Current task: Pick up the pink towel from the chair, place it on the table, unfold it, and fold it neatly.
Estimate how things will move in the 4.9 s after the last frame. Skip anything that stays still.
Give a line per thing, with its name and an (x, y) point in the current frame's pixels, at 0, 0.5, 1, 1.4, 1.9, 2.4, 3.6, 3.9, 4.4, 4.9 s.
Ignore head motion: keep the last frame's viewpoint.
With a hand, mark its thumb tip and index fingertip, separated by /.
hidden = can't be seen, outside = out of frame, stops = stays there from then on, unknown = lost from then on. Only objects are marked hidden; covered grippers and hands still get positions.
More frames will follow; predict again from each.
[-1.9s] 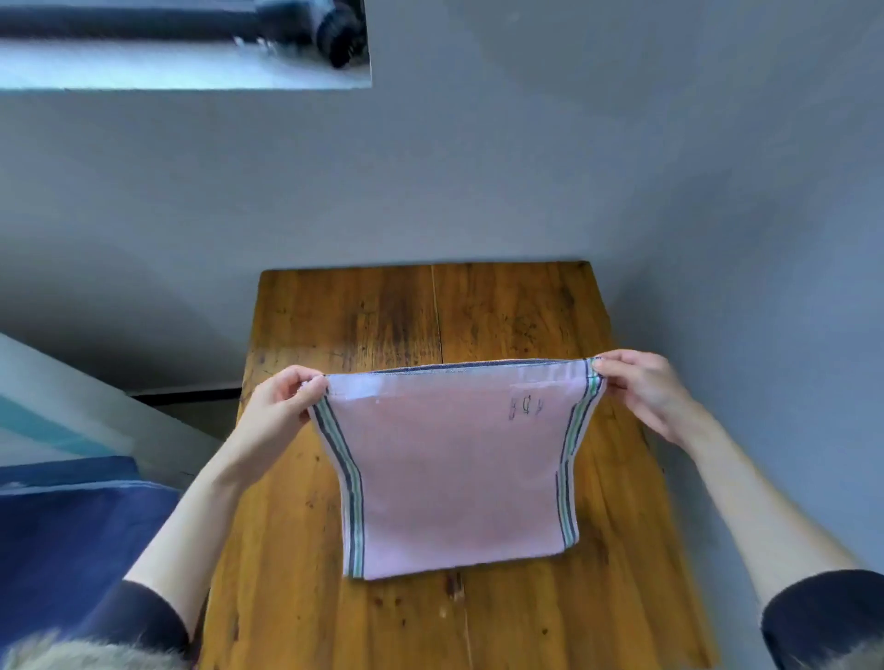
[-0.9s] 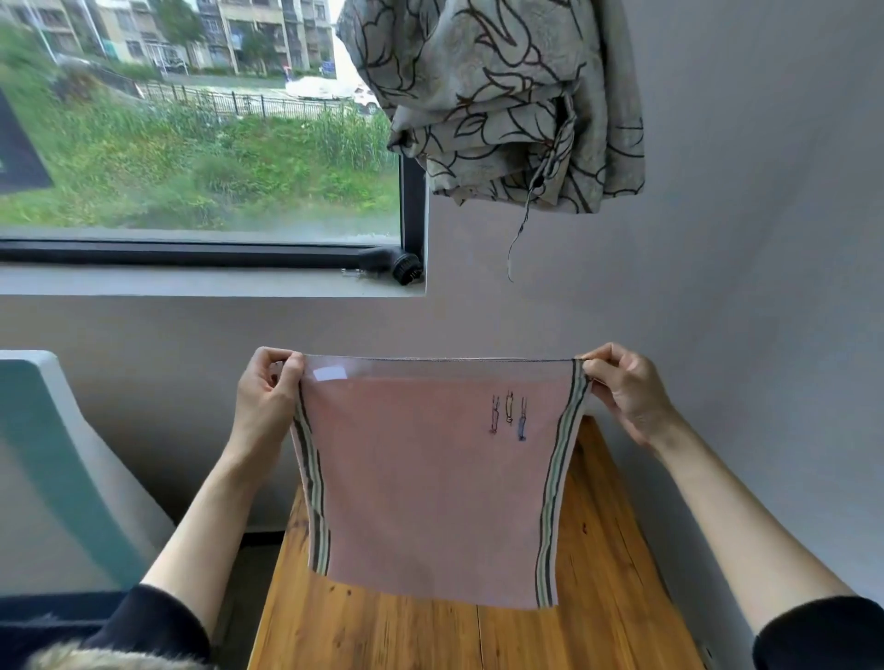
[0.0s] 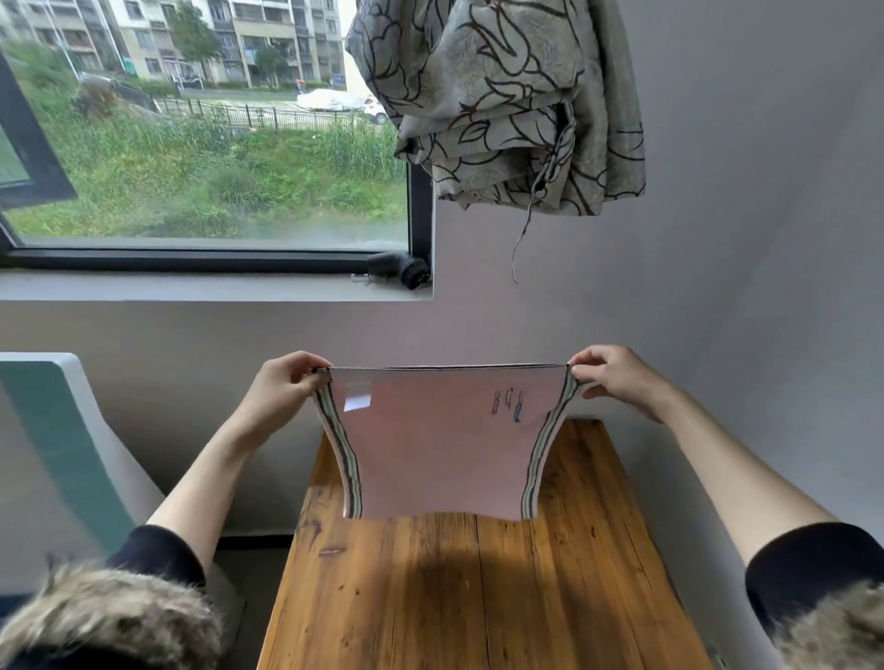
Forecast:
pink towel with striped edges: (442, 442) (441, 443) (443, 519) (447, 642) (444, 597) (442, 601) (443, 478) (448, 579) (451, 636) (448, 635)
left hand: (324, 374)/(334, 372) (318, 362)/(328, 359) (322, 535)/(335, 531) outside (344, 567)/(350, 567) (355, 545)/(356, 546) (344, 498)/(346, 488) (346, 642)/(351, 633) outside (368, 587)/(355, 570)
right hand: (572, 370)/(563, 370) (563, 355)/(554, 353) (563, 518)/(556, 518) (573, 664)/(572, 668) (534, 533)/(534, 537) (521, 524)/(520, 529) (543, 478)/(537, 472) (563, 618)/(553, 609) outside (440, 628)/(454, 584)

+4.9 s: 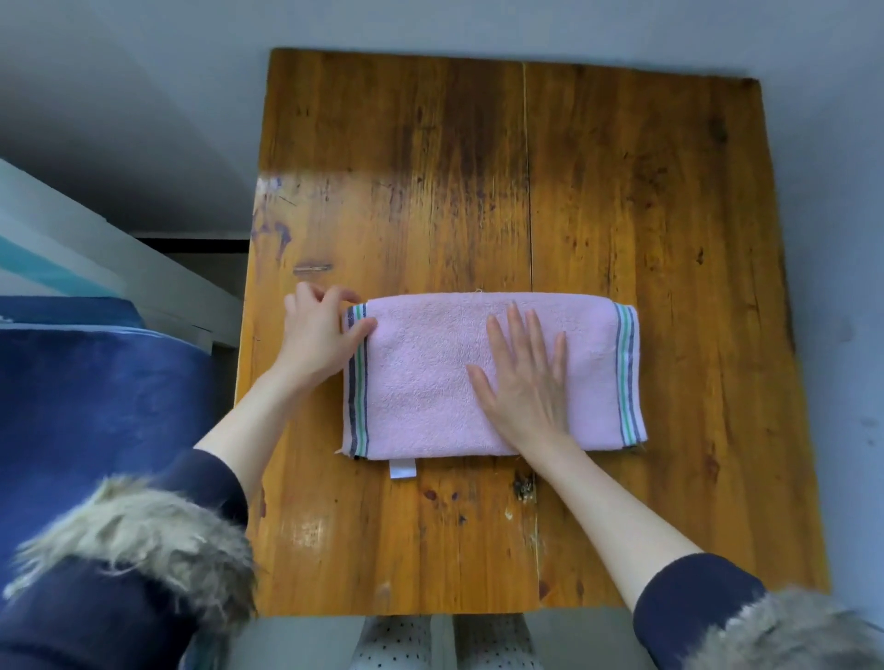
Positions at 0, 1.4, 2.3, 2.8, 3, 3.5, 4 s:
pink towel with striped edges: (483, 373) (568, 376) (579, 362) (575, 368) (580, 366) (568, 368) (576, 379)
left hand: (371, 315)/(352, 292) (551, 346)/(538, 335) (627, 344)/(633, 335) (597, 364)/(588, 319) (597, 357)/(588, 316) (581, 357)/(577, 320) (544, 386)/(555, 354)
right hand: (474, 366)/(495, 317) (616, 376)/(598, 360) (642, 396)/(631, 395) (658, 378)/(652, 373) (616, 352)/(617, 314) (605, 344)/(606, 303) (631, 374)/(649, 335)

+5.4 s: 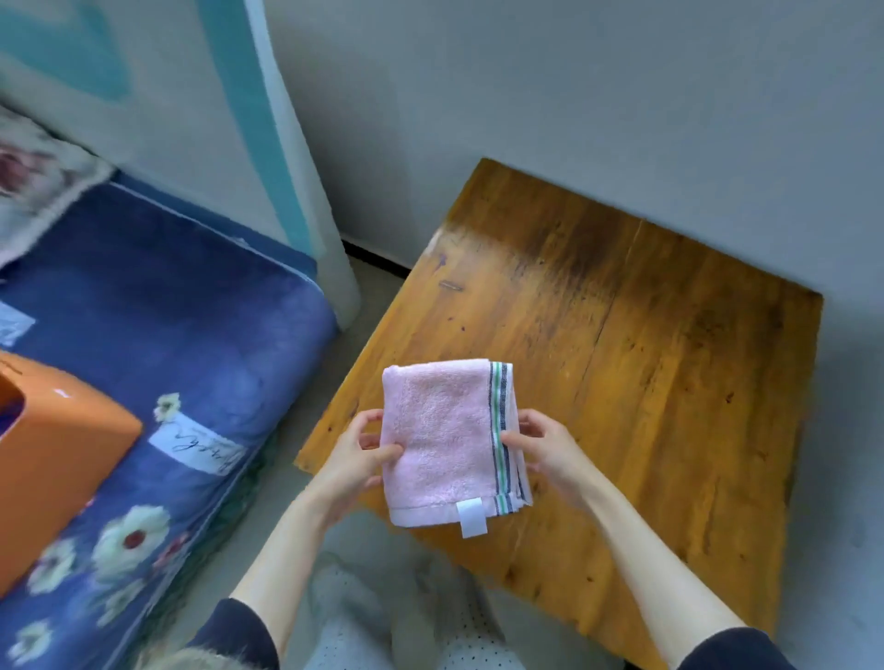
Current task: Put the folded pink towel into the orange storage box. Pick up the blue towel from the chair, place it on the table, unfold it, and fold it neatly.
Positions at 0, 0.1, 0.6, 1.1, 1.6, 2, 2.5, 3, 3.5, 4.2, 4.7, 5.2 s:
pink towel with striped edges: (452, 442) (401, 445) (32, 530) outside outside (14, 428) (27, 431) (35, 431) outside outside hidden hidden
left hand: (403, 449)/(396, 414) (349, 463)/(343, 426) outside outside outside outside (38, 465)/outside (39, 462)/outside outside outside outside unknown
right hand: (494, 430)/(494, 420) (445, 428)/(445, 422) (94, 488)/(84, 481) outside outside (21, 390)/(37, 384) (69, 426)/(6, 389) (69, 423)/(23, 392) outside outside/(14, 285) outside unknown

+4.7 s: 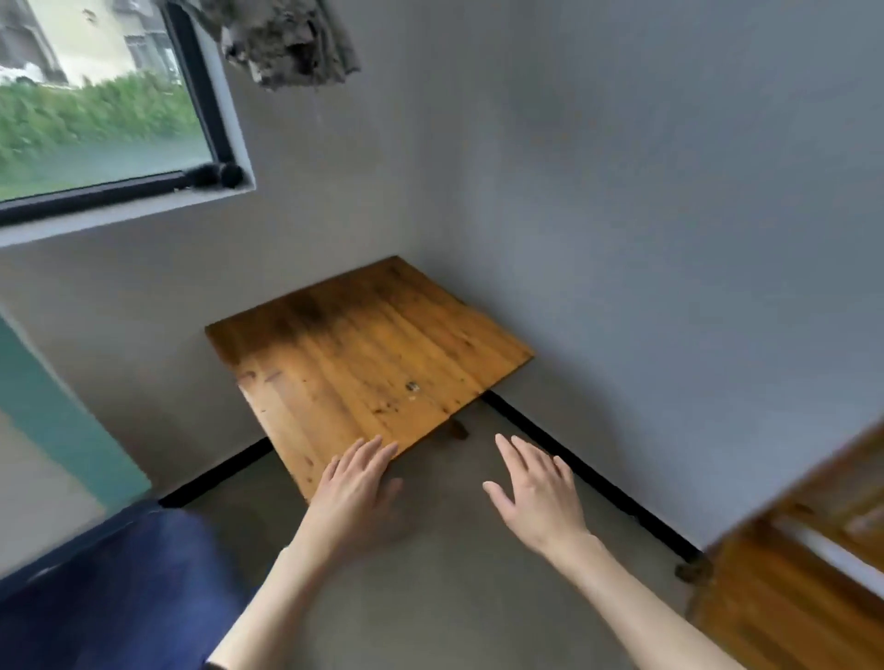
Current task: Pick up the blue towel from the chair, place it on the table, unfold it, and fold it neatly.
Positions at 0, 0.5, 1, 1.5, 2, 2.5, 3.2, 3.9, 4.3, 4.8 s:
left hand: (400, 472)/(398, 430) outside outside outside outside outside outside unknown
right hand: (485, 475)/(499, 427) outside outside outside outside outside outside unknown

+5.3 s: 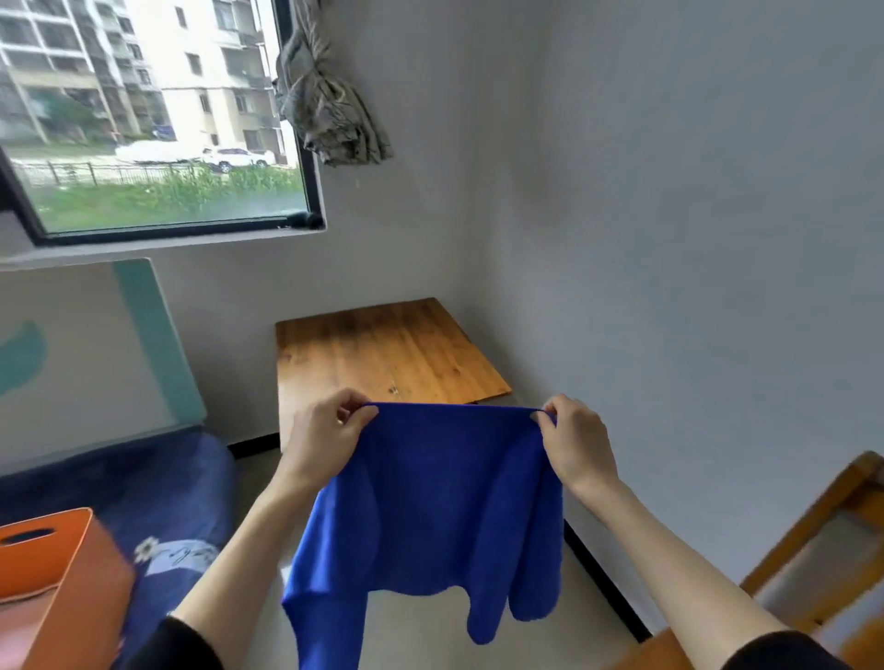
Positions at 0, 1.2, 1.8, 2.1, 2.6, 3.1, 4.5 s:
blue towel: (435, 504) (374, 365) (378, 367) (379, 358) (387, 372) (372, 375) (372, 379)
left hand: (370, 407)/(375, 412) (306, 335)/(311, 338) (318, 326)/(320, 329) (317, 319)/(321, 321) (333, 376)/(328, 364) (276, 351)/(278, 356) (325, 366)/(322, 362)
right hand: (539, 408)/(543, 423) (420, 312)/(431, 323) (404, 305)/(411, 309) (400, 303)/(403, 306) (358, 357)/(359, 349) (352, 366)/(358, 361) (366, 362)/(370, 354)

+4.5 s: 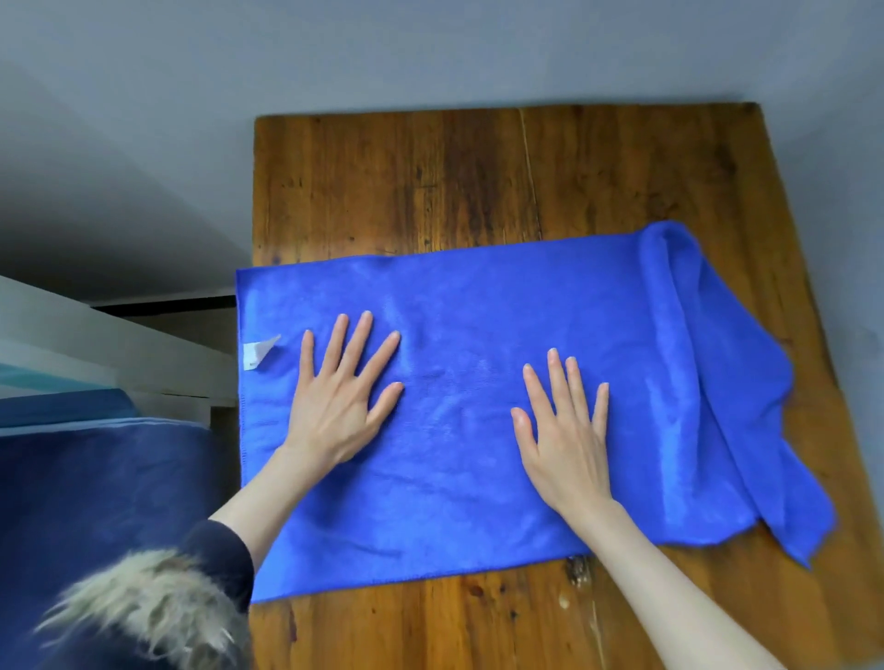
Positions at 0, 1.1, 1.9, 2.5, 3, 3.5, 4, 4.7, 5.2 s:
blue towel: (511, 407) (548, 398) (587, 393) (572, 424) (586, 427) (595, 422) (624, 429) (652, 439) (632, 469)
left hand: (394, 385)/(387, 339) (645, 395)/(633, 351) (718, 457)/(709, 405) (684, 498)/(682, 451) (690, 455)/(686, 412) (727, 397)/(717, 357) (724, 356)/(727, 341) (798, 290)/(785, 302) (723, 285)/(738, 298)
right hand: (517, 410)/(530, 366) (811, 362)/(812, 337) (848, 363)/(851, 341) (764, 515)/(771, 472) (771, 478)/(786, 443) (849, 349)/(838, 382) (794, 423)/(775, 392) (882, 524)/outside (831, 575)/(852, 584)

